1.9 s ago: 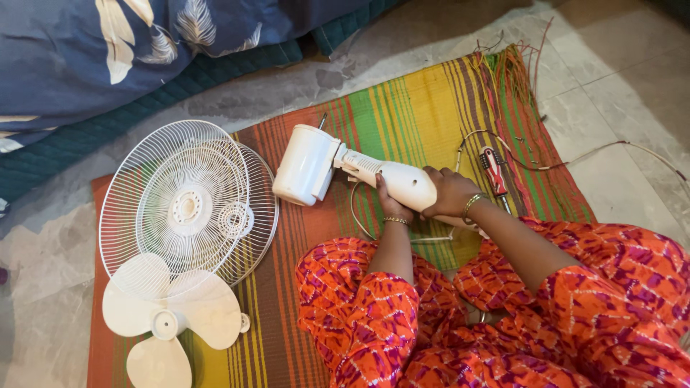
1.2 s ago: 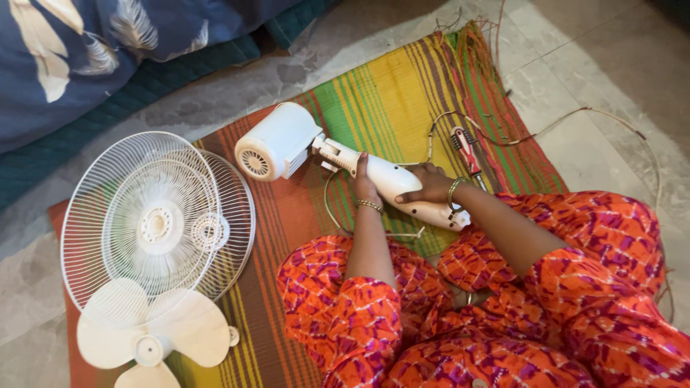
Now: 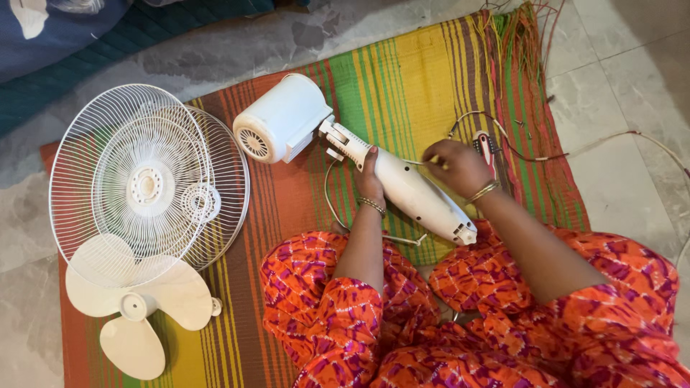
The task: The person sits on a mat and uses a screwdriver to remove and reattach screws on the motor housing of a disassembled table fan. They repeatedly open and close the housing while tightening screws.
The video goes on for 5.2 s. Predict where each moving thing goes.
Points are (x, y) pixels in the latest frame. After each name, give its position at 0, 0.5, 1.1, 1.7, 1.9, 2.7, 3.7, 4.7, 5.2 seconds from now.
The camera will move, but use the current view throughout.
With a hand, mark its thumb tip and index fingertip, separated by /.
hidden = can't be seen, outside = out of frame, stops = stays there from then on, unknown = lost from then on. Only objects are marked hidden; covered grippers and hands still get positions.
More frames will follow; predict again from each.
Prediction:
screwdriver with flag-patterned handle: (488, 160) (488, 160) (488, 160) (488, 160) (492, 170) (423, 146) (387, 165) hidden hidden
right hand: (427, 165)/(428, 159) (413, 170)/(407, 167) (416, 173)/(408, 170) (471, 152)/(498, 129) (473, 148)/(495, 129) (436, 154)/(447, 117) (394, 181)/(383, 158) (370, 168)/(396, 141) (376, 161)/(399, 138)

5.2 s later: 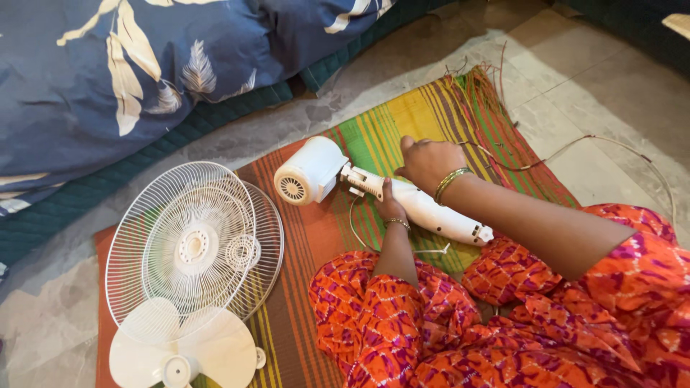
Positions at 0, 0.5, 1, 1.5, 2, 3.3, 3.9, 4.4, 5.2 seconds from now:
screwdriver with flag-patterned handle: hidden hidden hidden hidden hidden hidden hidden (458, 125) (453, 175)
right hand: (401, 179)/(415, 158) (401, 173)/(421, 155) (407, 174)/(430, 153) (407, 179)/(422, 162) (412, 186)/(418, 173) (412, 185)/(402, 172) (405, 180)/(415, 165) (486, 105)/(511, 105) (470, 179)/(483, 169)

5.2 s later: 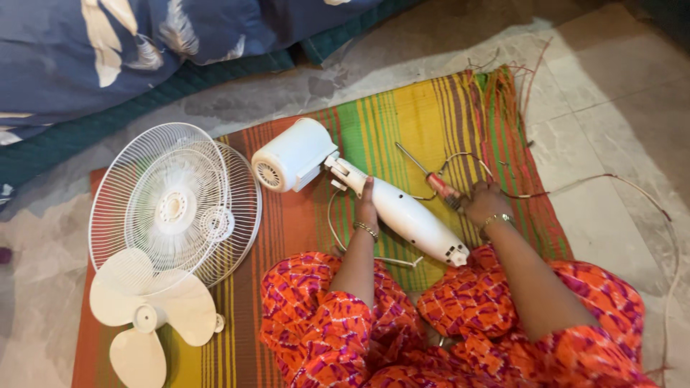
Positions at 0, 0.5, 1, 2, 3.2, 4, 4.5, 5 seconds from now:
white fan motor housing with stem: (367, 186) (361, 181) (352, 177) (359, 186) stops
screwdriver with flag-patterned handle: (440, 186) (412, 184) stops
left hand: (368, 181)/(373, 181) (371, 174)/(372, 176) (364, 173)/(340, 168) (366, 179)/(361, 183) (403, 226)/(407, 213) (405, 225)/(410, 213) (403, 226)/(411, 215) (407, 223)/(405, 210)
right hand: (454, 196)/(472, 188) (403, 242)/(415, 195) (395, 244)/(406, 197) (401, 238)/(413, 209) (453, 225)/(460, 218) (475, 186)/(474, 182) (472, 186)/(477, 183) (468, 190)/(471, 185)

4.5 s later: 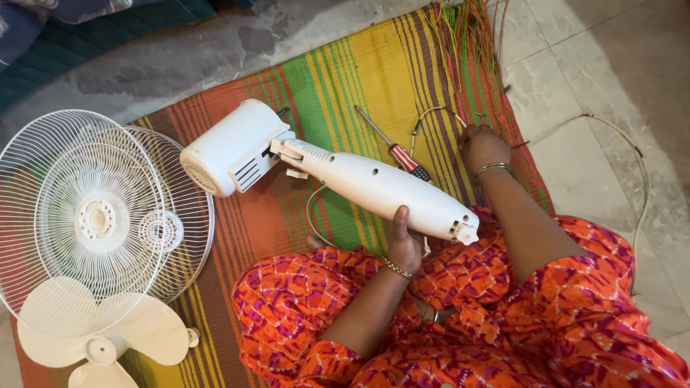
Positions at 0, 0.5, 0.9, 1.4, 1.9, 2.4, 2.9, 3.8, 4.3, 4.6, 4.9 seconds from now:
white fan motor housing with stem: (336, 170) (339, 171) (340, 170) (340, 173) (338, 172) (343, 177) (353, 178) (353, 173) (342, 158) (346, 156) (348, 154)
left hand: (400, 211)/(402, 191) (407, 209)/(397, 187) (408, 208)/(392, 187) (408, 210)/(391, 192) (407, 212)/(397, 190) (407, 205)/(405, 188) (408, 188)/(417, 176) (403, 196)/(419, 173) (400, 179)/(408, 158) (404, 173)/(411, 156) (401, 171)/(414, 155)
right hand: (462, 144)/(466, 140) (468, 158)/(471, 151) (473, 221)/(469, 212) (478, 225)/(469, 215) (476, 222)/(469, 212) (470, 201)/(466, 196) (483, 195)/(468, 189) (476, 178)/(467, 181) (469, 153)/(463, 160) (471, 147)/(464, 152) (480, 151)/(469, 154)

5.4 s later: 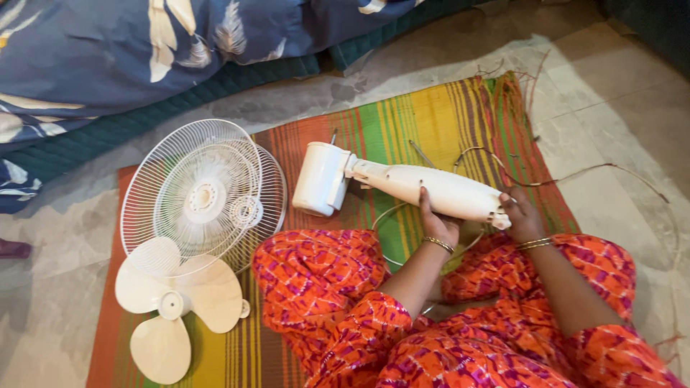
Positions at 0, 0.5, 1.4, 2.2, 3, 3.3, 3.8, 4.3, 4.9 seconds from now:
white fan motor housing with stem: (394, 180) (393, 185) (367, 184) (375, 198) (374, 199) (375, 201) (376, 200) (380, 202) (381, 207)
left hand: (419, 192)/(437, 184) (348, 173)/(358, 164) (345, 162)/(334, 159) (371, 176)/(342, 194) (425, 208)/(399, 211) (425, 210)/(403, 213) (425, 208)/(405, 213) (460, 243)/(463, 195) (467, 242)/(463, 209)
right hand: (503, 195)/(501, 202) (503, 198)/(501, 204) (475, 215)/(470, 227) (470, 222)/(461, 232) (475, 218)/(468, 230) (482, 212)/(469, 227) (479, 202)/(478, 219) (476, 214)/(480, 222) (477, 220)/(484, 231)

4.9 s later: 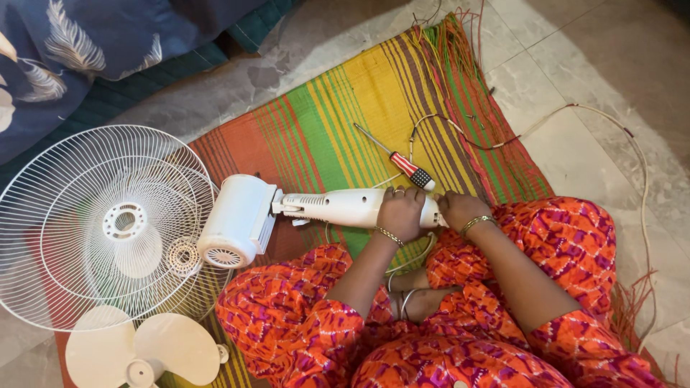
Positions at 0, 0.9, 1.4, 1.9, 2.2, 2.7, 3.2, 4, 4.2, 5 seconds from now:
screwdriver with flag-patterned handle: (402, 164) (402, 164) (402, 164) (402, 164) (400, 166) (466, 166) (481, 244) (478, 245) (475, 245) (464, 237)
left hand: (431, 230)/(421, 194) (419, 236)/(421, 188) (415, 242)/(406, 202) stops
right hand: (438, 198)/(448, 205) (432, 236)/(436, 205) (419, 239)/(421, 194) (428, 215)/(420, 188) (414, 188)/(419, 167) (485, 193)/(497, 168) (495, 267)/(498, 236) (486, 266)/(489, 237) (482, 264)/(486, 237) (477, 259)/(488, 241)

